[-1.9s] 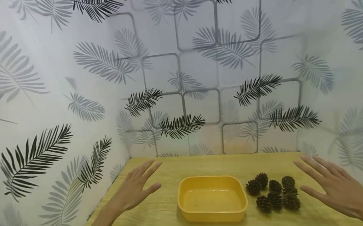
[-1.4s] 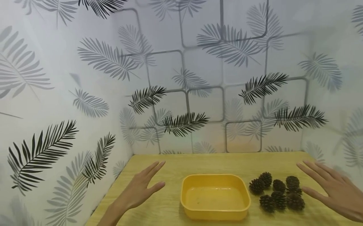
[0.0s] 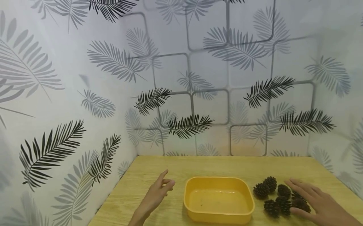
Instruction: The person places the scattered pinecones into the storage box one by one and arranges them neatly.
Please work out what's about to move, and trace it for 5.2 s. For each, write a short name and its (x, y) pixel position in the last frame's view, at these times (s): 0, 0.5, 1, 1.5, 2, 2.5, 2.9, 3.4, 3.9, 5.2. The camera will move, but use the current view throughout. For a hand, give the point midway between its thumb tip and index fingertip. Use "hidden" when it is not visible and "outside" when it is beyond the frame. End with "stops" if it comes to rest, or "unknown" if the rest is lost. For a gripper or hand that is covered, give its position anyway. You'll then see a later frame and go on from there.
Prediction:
small dark pinecone: (272, 208) (272, 208) (272, 208) (272, 208) (272, 208) (272, 208) (272, 208) (271, 211) (271, 210) (261, 194)
left hand: (173, 170) (179, 173) (183, 177) (187, 179) (187, 178) (188, 177) (188, 178) (187, 181) stops
right hand: (278, 186) (272, 189) (267, 195) (264, 201) (262, 203) (263, 202) (263, 202) (258, 209) (257, 206) (251, 189)

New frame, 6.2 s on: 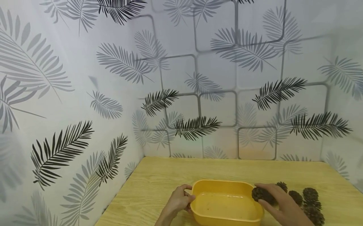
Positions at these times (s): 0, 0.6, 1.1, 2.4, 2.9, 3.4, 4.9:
small dark pinecone: (261, 195) (253, 191) (246, 188) (227, 180) (223, 178) (219, 179) (209, 185)
right hand: (250, 185) (244, 182) (240, 180) (222, 170) (218, 170) (214, 171) (205, 176)

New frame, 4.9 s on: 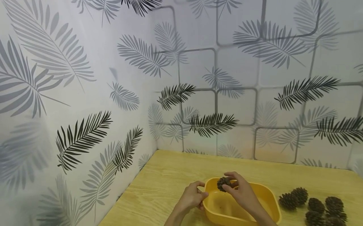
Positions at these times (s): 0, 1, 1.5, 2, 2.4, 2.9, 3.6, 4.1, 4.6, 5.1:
small dark pinecone: (224, 184) (219, 187) (218, 189) (218, 191) (218, 192) stops
right hand: (220, 174) (217, 179) (217, 181) (217, 184) (217, 184) (217, 186) (215, 185) (215, 182) (217, 178) (222, 176)

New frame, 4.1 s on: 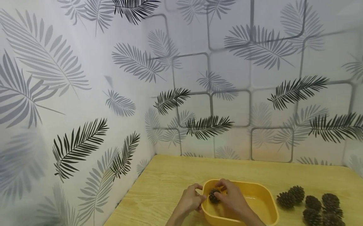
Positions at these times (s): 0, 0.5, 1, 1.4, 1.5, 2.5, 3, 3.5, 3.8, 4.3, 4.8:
right hand: (213, 184) (215, 180) (219, 178) (226, 174) (228, 174) (239, 177) (248, 177) (258, 177) (267, 178) (283, 182) (299, 185)

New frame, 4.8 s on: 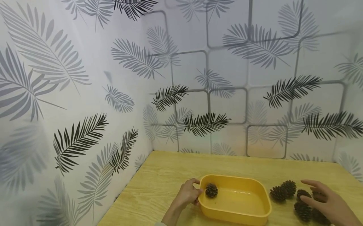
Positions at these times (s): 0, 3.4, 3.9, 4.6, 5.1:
large brown pinecone: (322, 215) hidden hidden (319, 199) (316, 196)

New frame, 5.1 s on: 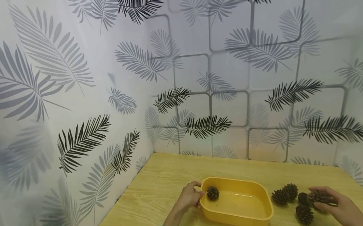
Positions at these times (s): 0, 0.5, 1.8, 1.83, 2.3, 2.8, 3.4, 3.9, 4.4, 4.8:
large brown pinecone: (318, 199) (312, 196) (294, 189) (293, 189) (288, 188) (281, 186) (271, 186) (263, 185) (256, 184) (253, 184)
right hand: (299, 187) (294, 184) (280, 178) (279, 178) (275, 177) (269, 176) (260, 176) (253, 176) (246, 175) (243, 175)

